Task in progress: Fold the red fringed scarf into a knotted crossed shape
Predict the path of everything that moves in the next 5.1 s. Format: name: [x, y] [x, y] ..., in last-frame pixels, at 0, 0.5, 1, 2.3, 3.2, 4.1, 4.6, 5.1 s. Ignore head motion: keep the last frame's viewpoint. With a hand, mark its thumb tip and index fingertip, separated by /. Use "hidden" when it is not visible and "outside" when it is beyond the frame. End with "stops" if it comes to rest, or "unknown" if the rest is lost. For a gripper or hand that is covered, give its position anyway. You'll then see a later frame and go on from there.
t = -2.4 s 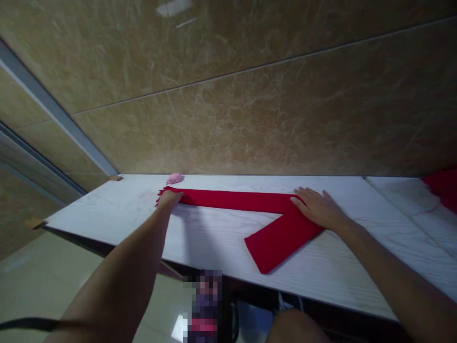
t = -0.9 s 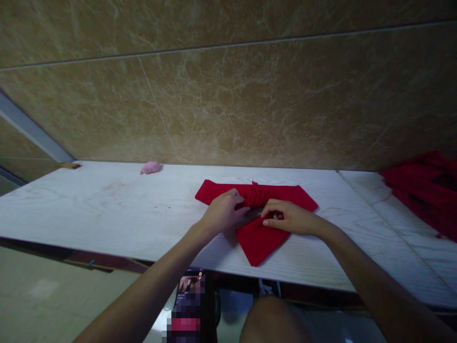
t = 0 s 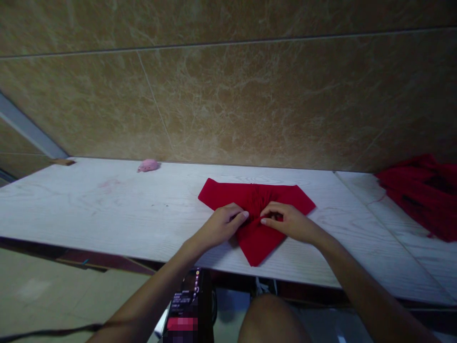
red fringed scarf: [256, 211] [257, 208] [264, 210] [259, 208] [269, 217] [264, 225] [262, 219] [263, 203]
left hand: [248, 214]/[245, 226] [262, 222]/[255, 229] [261, 208]/[258, 215] [252, 201]/[247, 209] [240, 194]/[240, 203] [234, 183]/[223, 190] [229, 182]/[226, 178] [235, 182]/[237, 175]
right hand: [259, 220]/[258, 221] [265, 213]/[263, 210] [286, 251]/[266, 240] [271, 223]/[260, 222] [333, 290]/[293, 266] [294, 195]/[309, 212] [282, 187]/[286, 189] [273, 177]/[272, 169]

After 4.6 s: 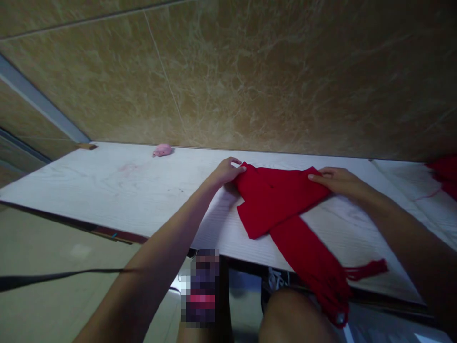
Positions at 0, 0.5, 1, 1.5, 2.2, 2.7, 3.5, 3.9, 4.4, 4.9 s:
red fringed scarf: [280, 209] [281, 192] [278, 193] [277, 193] [277, 193] [277, 192] [277, 195] [277, 191] [274, 195] [273, 194]
left hand: [245, 168]/[242, 164] [252, 169]/[254, 162] [250, 169]/[254, 163] [250, 169]/[253, 163] [250, 169]/[254, 164] [250, 170]/[254, 164] [240, 163]/[236, 160] [237, 158]/[235, 166] [256, 174]/[258, 166] [243, 152]/[245, 156]
right hand: [305, 176]/[309, 178] [295, 164]/[294, 155] [290, 169]/[287, 161] [290, 170]/[287, 161] [289, 170]/[287, 161] [289, 169]/[287, 161] [299, 162]/[301, 166] [302, 161]/[302, 168] [286, 170]/[284, 161] [285, 170]/[283, 162]

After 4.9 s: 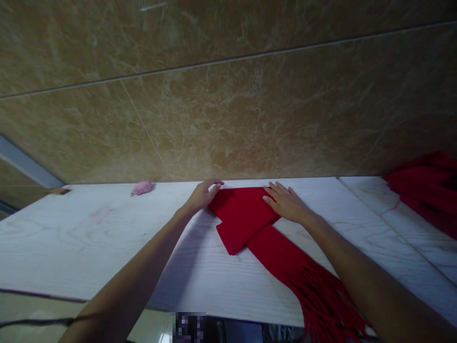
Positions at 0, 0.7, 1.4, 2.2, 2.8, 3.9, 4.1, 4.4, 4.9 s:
left hand: [221, 185]/[225, 187] [243, 195]/[226, 201] [239, 199]/[226, 198] [226, 204]/[232, 193] [225, 183]/[231, 183] [248, 197]/[248, 188] [251, 210]/[253, 199] [252, 218]/[250, 200] [235, 228]/[242, 223]
right hand: [264, 197]/[263, 188] [264, 198]/[263, 189] [267, 198]/[265, 189] [266, 198]/[265, 189] [274, 186]/[268, 179] [266, 187]/[263, 180] [260, 197]/[256, 189] [264, 192]/[259, 185] [271, 218]/[261, 200]

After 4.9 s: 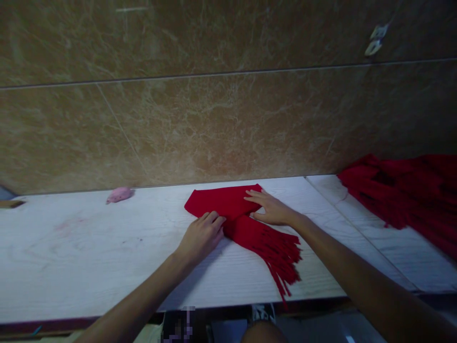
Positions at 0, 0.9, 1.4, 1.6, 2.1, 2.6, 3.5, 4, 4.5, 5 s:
red fringed scarf: [237, 215] [237, 217] [234, 217] [232, 217] [229, 218] [232, 217] [225, 222] [224, 222] [219, 227] [215, 233]
left hand: [218, 227]/[224, 222] [213, 199]/[218, 199] [220, 205]/[217, 205] [220, 205]/[217, 206] [218, 204]/[217, 206] [214, 196]/[215, 197] [220, 205]/[211, 211] [227, 208]/[213, 213] [222, 209]/[212, 214] [195, 217]/[193, 222]
right hand: [251, 215]/[242, 199] [257, 203]/[257, 206] [238, 217]/[248, 222] [236, 219]/[246, 226] [232, 231]/[229, 227] [231, 229]/[227, 224] [226, 236]/[224, 232] [219, 243]/[218, 237] [211, 254]/[212, 254] [201, 210]/[193, 207]

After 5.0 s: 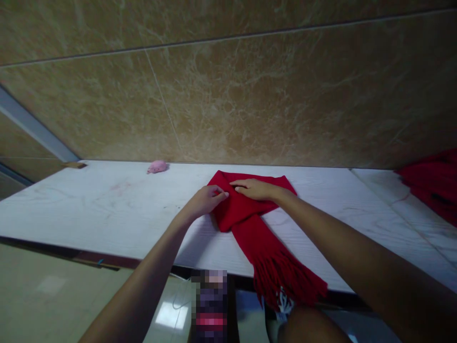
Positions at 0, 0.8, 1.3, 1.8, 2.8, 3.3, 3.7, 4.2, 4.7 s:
red fringed scarf: [248, 212] [250, 219] [250, 224] [249, 222] [257, 218] [254, 218] stops
left hand: [229, 194]/[225, 199] [230, 210]/[226, 209] [232, 217]/[231, 216] [206, 184]/[210, 185] [224, 178]/[215, 184] [230, 186]/[236, 180] [218, 169]/[222, 172] [246, 180]/[224, 184] [236, 179]/[216, 185]
right hand: [233, 189]/[224, 186] [220, 188]/[231, 188] [222, 185]/[231, 186] [251, 179]/[248, 181] [275, 174]/[283, 183] [259, 188]/[255, 180] stops

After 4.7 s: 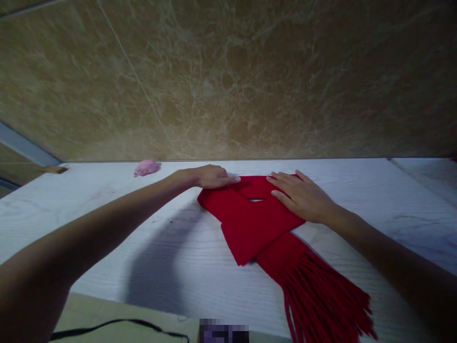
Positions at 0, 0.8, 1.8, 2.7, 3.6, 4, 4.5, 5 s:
left hand: [241, 181]/[217, 189] [270, 199]/[265, 197] [293, 204]/[282, 190] [279, 202]/[285, 195] [281, 201]/[286, 198] [280, 201]/[286, 197] [280, 194]/[285, 192] [278, 188]/[279, 187]

